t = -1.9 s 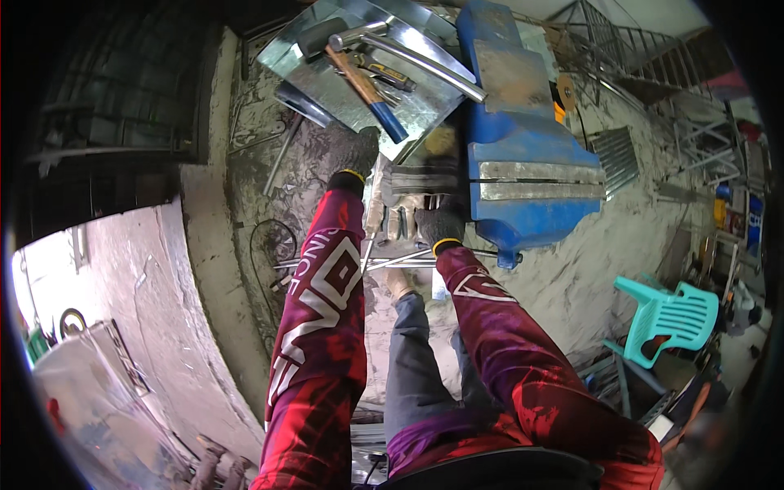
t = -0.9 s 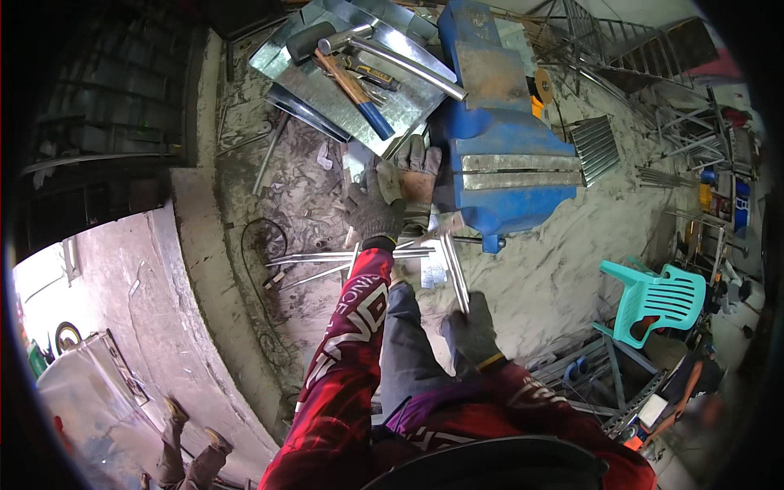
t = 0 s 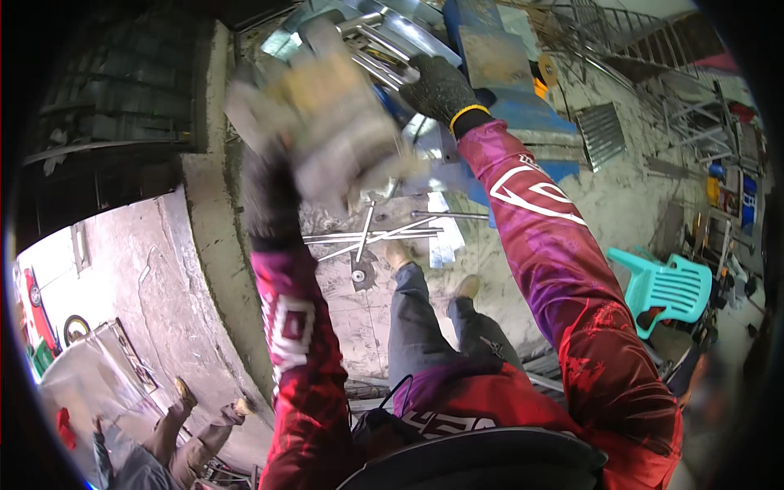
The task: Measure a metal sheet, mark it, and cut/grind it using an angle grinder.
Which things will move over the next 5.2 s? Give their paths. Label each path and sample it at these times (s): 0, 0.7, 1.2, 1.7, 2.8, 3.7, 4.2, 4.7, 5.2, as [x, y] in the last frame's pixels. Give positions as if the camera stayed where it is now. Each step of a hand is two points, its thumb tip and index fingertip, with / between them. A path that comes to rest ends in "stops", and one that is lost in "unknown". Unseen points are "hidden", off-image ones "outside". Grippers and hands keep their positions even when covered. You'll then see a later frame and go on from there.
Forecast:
bunch of short steel tubes: [383, 59] [424, 74] hidden hidden hidden hidden hidden hidden hidden
pair of leather welding gloves: [331, 122] [366, 55] stops
black power cord with plug: hidden [419, 147] [399, 132] [402, 167] [416, 235] [448, 238] [469, 239] [451, 254] [480, 267]
extension cord with pale socket: hidden hidden hidden hidden hidden [385, 266] [396, 261] [302, 284] hidden
left hand: [291, 142]/[284, 120] [352, 133]/[328, 129] [394, 167]/[384, 165] [408, 188]/[397, 188] [380, 239]/[379, 236] [448, 297]/[432, 279] [405, 263]/[389, 252] [339, 277]/[326, 261] [450, 308]/[451, 305]
right hand: [404, 86]/[413, 67] [547, 302]/[548, 296] [568, 218]/[566, 213] [525, 246]/[519, 241] [454, 239]/[435, 235] [379, 258]/[380, 259] [418, 289]/[415, 298] [408, 309]/[410, 316] [502, 330]/[495, 319]

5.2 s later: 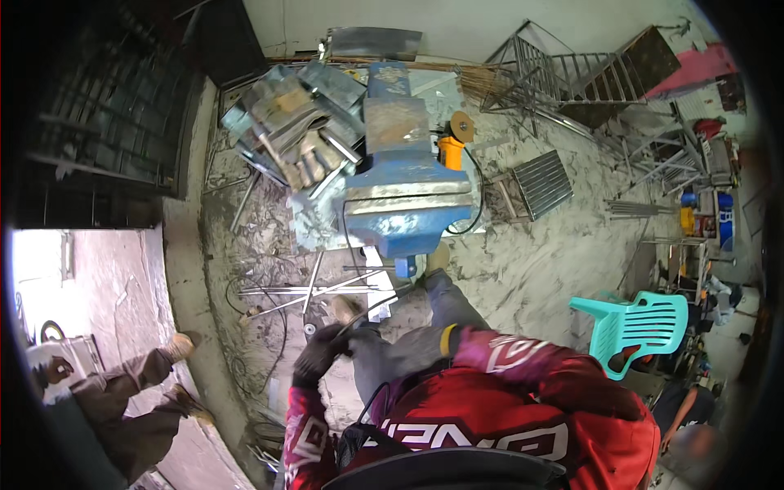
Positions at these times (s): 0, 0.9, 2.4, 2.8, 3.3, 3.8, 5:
black power cord with plug: [374, 306] [330, 348] [413, 315] [361, 295] [352, 312] [302, 263] [580, 148]
left hand: [350, 343]/[355, 342] [370, 474]/[358, 481] [364, 328]/[362, 329] [376, 293]/[371, 297] [374, 332]/[370, 333] [313, 291]/[289, 290] [524, 120]/[517, 118]
right hand: [403, 367]/[400, 358] [402, 136]/[400, 129] [508, 108]/[505, 107] [444, 95]/[435, 81] [427, 87]/[421, 83] [498, 64]/[496, 64] [622, 126]/[620, 124]

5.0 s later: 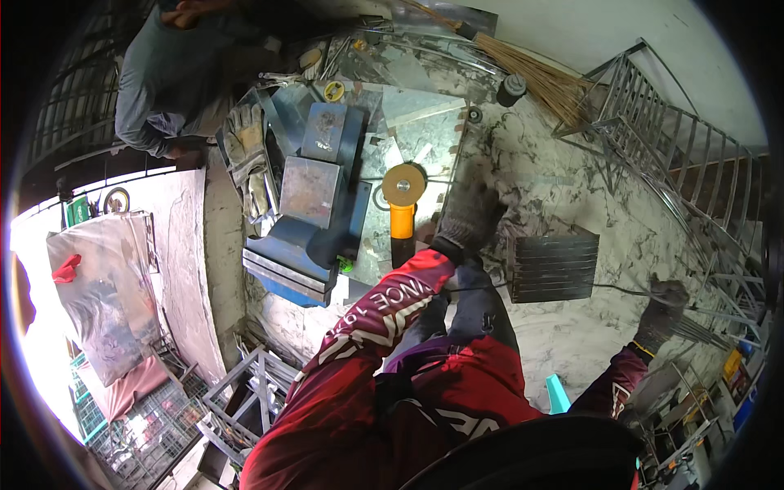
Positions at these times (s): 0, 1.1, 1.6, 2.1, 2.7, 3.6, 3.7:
yellow-orange angle grinder: [403, 217] [408, 208] [417, 221] [355, 472] [392, 464] [404, 449] [407, 449]
black power cord with plug: [576, 284] [347, 382] [392, 437] [448, 360] [425, 350] [418, 344] [418, 344]
small shiny metal sheet: hidden hidden [399, 293] [399, 293] [399, 293] [384, 282] [377, 286]
left hand: [501, 214]/[492, 205] outside outside [419, 472]/[377, 465] [426, 451]/[414, 447] [445, 446]/[426, 441] [448, 447]/[430, 442]
right hand: [666, 293]/[667, 287] [393, 213]/[406, 211] [415, 204]/[416, 189] [365, 458]/[356, 437] [428, 321]/[429, 317] [402, 264]/[403, 262] [397, 259]/[397, 257]

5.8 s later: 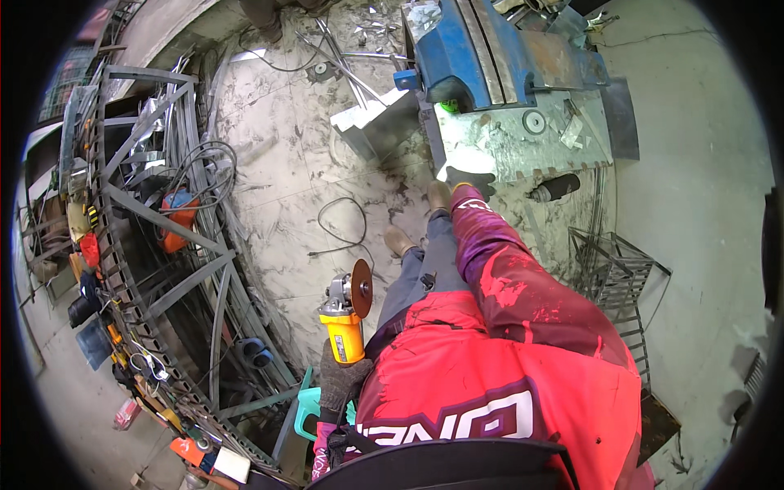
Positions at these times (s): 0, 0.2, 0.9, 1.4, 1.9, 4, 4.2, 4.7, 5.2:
yellow-orange angle grinder: hidden hidden hidden [348, 330] [344, 332] [438, 239] [412, 220] [303, 334] [54, 147]
black power cord with plug: [342, 224] [342, 224] [342, 224] [342, 224] [342, 224] [342, 224] [342, 224] [301, 401] [346, 371]
small shiny metal sheet: [469, 162] [470, 162] [468, 155] [478, 138] [481, 152] hidden hidden hidden hidden
right hand: [449, 161]/[459, 165] [451, 164]/[460, 168] [473, 167]/[482, 160] [473, 155]/[476, 152] [472, 173]/[472, 169] [582, 11]/[578, 10] [538, 122]/[517, 107] [315, 362]/[265, 306] [86, 228]/[75, 143]

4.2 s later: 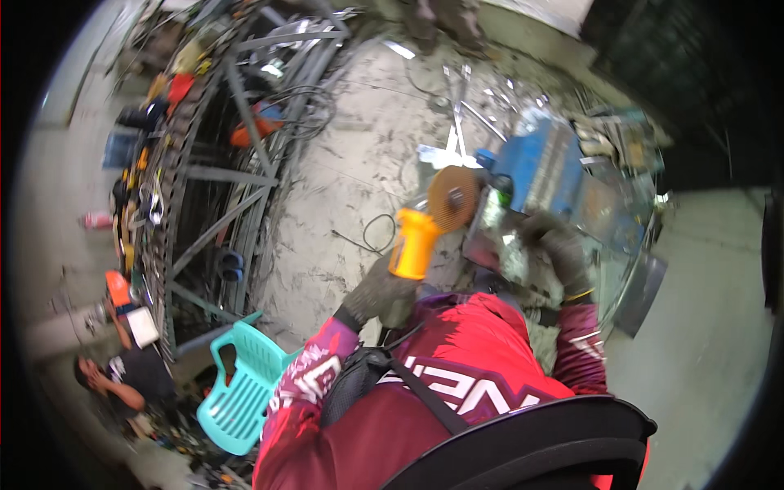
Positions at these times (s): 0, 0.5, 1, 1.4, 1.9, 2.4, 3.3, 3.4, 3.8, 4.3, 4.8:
yellow-orange angle grinder: [415, 245] [317, 244] [337, 49] [306, 264] [272, 216] [249, 124] [248, 249] [248, 242] [241, 151] [314, 237] [288, 243]
black power cord with plug: [376, 235] [257, 303] [299, 312] [166, 267] [258, 208] [332, 239] [216, 214] [228, 219] [291, 216] [280, 300] [243, 233]
left hand: [424, 286]/[422, 266] [305, 289]/[317, 267] [273, 340]/[273, 335] [151, 264]/[150, 259] [275, 248]/[278, 245] [313, 289]/[313, 284] [229, 251]/[238, 234] [242, 264]/[252, 246] [321, 288]/[324, 288] [247, 290]/[238, 282] [207, 244]/[209, 238]
right hand: [539, 239]/[533, 221] [301, 269]/[299, 220] [280, 112]/[292, 66] [316, 297]/[281, 245] [267, 265]/[253, 227] [209, 156]/[210, 148] [254, 308]/[226, 244] [243, 296]/[219, 232] [198, 185]/[202, 161] [302, 265]/[295, 228] [292, 280]/[268, 236]

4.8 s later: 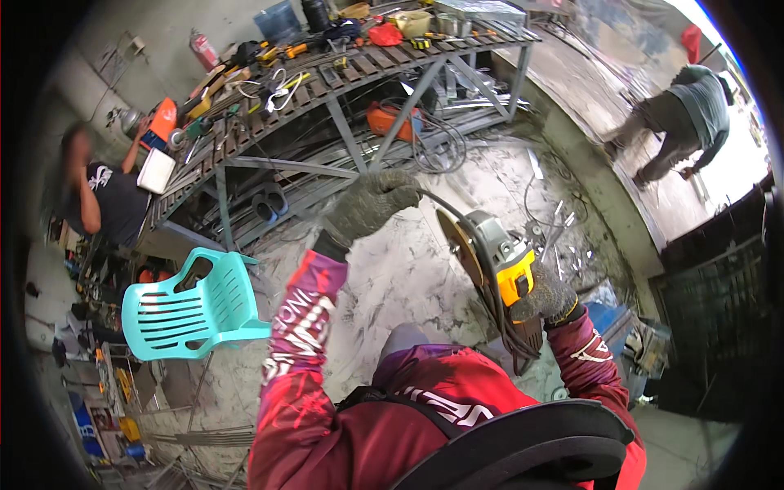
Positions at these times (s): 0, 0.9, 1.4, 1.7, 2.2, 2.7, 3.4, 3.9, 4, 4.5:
yellow-orange angle grinder: [511, 279] [375, 108] [318, 53] [288, 47] [298, 58] [299, 54] hidden hidden hidden hidden
black power cord with plug: [466, 233] [358, 102] [309, 55] [285, 45] [295, 55] hidden hidden hidden hidden hidden
left hand: [417, 204]/[416, 199] [370, 137]/[371, 123] [313, 66]/[307, 58] [278, 56]/[277, 44] [287, 68]/[289, 58] [288, 65]/[290, 59] [380, 58]/[381, 57] [369, 202]/[370, 199] [384, 211]/[383, 208] [488, 337]/[490, 329]
right hand: [506, 311]/[489, 257] [359, 116]/[367, 99] [368, 87]/[370, 83] [422, 142]/[427, 143] [394, 187]/[400, 194] [378, 170]/[386, 180] [348, 254]/[353, 261] [309, 342]/[304, 335] [308, 331]/[301, 329] [406, 421]/[403, 418]

